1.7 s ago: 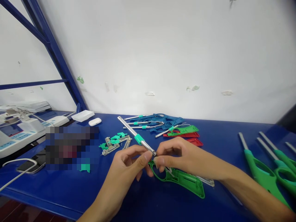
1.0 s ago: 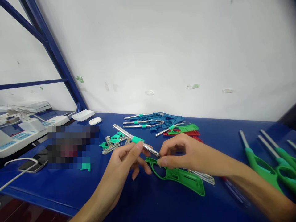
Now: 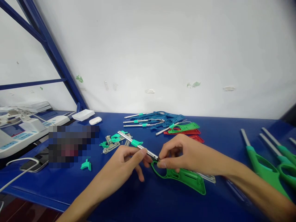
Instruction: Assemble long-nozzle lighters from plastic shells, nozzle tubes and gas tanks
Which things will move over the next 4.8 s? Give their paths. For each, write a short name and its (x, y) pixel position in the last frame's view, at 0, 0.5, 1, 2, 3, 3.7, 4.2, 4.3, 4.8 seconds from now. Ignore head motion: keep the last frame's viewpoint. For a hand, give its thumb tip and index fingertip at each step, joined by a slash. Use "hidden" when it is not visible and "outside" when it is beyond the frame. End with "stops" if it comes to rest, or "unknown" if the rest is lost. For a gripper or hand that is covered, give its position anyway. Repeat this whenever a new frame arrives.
metal nozzle tube with teal collar and white wires: (138, 144) (139, 148) (141, 150) (150, 159) (150, 162) (154, 164) stops
green plastic lighter shell half: (182, 176) (182, 175) (183, 176) (188, 180) stops
left hand: (152, 147)/(153, 167) (150, 154)/(149, 167) (148, 165)/(154, 169) (139, 160)/(150, 159) (143, 161)/(148, 167) (148, 163)/(156, 167) (148, 163)/(157, 166) (147, 163)/(157, 166) (148, 164)/(157, 168)
right hand: (157, 170)/(159, 169) (152, 166)/(159, 166) (155, 163)/(163, 165) (160, 165)/(161, 160) (158, 169)/(162, 167) (159, 167)/(162, 163) (157, 166)/(162, 164) (157, 165)/(162, 163) (160, 165)/(161, 167)

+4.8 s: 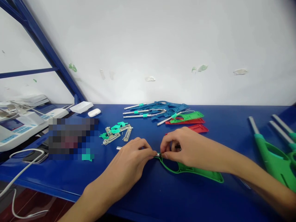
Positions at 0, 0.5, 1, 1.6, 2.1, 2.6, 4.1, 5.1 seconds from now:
left hand: (149, 154)/(158, 158) (147, 154)/(158, 158) (148, 156)/(157, 160) (154, 157)/(159, 159) (148, 155)/(157, 161) (148, 155)/(158, 160) (151, 155)/(159, 160) (153, 154)/(159, 159)
right hand: (162, 155)/(162, 157) (161, 155)/(163, 156) (161, 156)/(164, 158) (160, 154)/(163, 158) (162, 153)/(163, 158) (163, 155)/(163, 157) (181, 163)/(176, 151) (181, 152)/(180, 148)

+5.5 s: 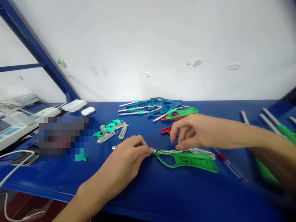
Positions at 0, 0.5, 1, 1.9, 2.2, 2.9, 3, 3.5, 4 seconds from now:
right hand: (177, 150)/(175, 144) (177, 154)/(173, 147) (178, 160)/(172, 150) (179, 154)/(175, 151) (179, 153)/(177, 152) (184, 153)/(175, 150) (183, 158)/(174, 149) (183, 164)/(177, 153) (185, 171)/(173, 155)

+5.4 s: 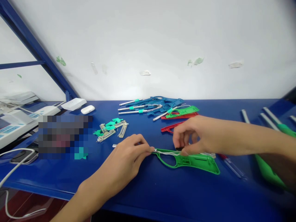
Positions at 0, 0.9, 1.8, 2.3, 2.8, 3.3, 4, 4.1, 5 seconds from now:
metal nozzle tube with teal collar and white wires: (155, 150) (155, 151) (155, 150) (155, 150) (155, 150) (155, 150) (155, 150) (155, 150) (140, 149)
green plastic lighter shell half: (187, 161) (187, 161) (187, 161) (187, 161) (187, 161) (187, 161) (187, 161) (187, 161) (180, 161)
left hand: (149, 150)/(155, 154) (149, 150)/(155, 154) (149, 150)/(155, 154) (149, 150)/(155, 153) (149, 150)/(155, 153) (149, 150)/(155, 153) (149, 150)/(155, 153) (149, 150)/(155, 153) (141, 154)/(155, 155)
right hand: (179, 158)/(178, 150) (180, 161)/(177, 149) (181, 148)/(177, 143) (180, 154)/(173, 147) (180, 154)/(171, 150) (179, 154)/(176, 150) (180, 156)/(174, 146) (180, 156)/(175, 148) (183, 159)/(180, 160)

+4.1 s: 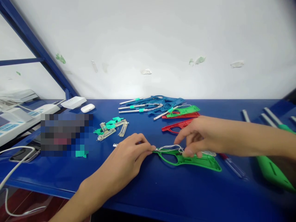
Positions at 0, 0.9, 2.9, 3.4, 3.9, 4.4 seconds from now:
metal nozzle tube with teal collar and white wires: (156, 149) (141, 148) (137, 153) stops
small teal plastic trigger piece: (81, 153) (81, 153) hidden (79, 153) (120, 148) (165, 158)
left hand: (150, 149)/(156, 152) (142, 153)/(156, 154) (120, 132)/(128, 127) (73, 151)/(90, 148) (113, 154)/(121, 141) (164, 159)/(167, 160)
right hand: (181, 155)/(176, 147) (184, 159)/(180, 159) unknown

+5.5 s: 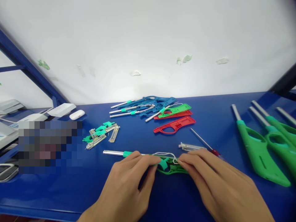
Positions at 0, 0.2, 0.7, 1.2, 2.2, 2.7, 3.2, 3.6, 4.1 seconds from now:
green plastic lighter shell half: (177, 168) (177, 169) (180, 176) (181, 178) (181, 185) (180, 184) (179, 185) (180, 187) (177, 180)
small teal plastic trigger piece: (164, 163) (165, 165) (166, 169) (167, 173) (168, 178) (167, 178) (166, 179) (167, 180) (165, 176)
left hand: (153, 166)/(163, 164) (153, 165)/(162, 169) (154, 167)/(162, 169) (157, 167)/(160, 173) (155, 172)/(161, 179) (154, 169)/(160, 174) (152, 171)/(160, 174) (152, 172)/(160, 175) (150, 170)/(159, 175)
right hand: (195, 168)/(179, 160) (193, 170)/(178, 161) (190, 166)/(181, 167) (185, 168)/(184, 168) (182, 173)/(188, 181) (181, 169)/(184, 178) (180, 172)/(182, 184) (178, 171)/(181, 183) (178, 173)/(179, 181)

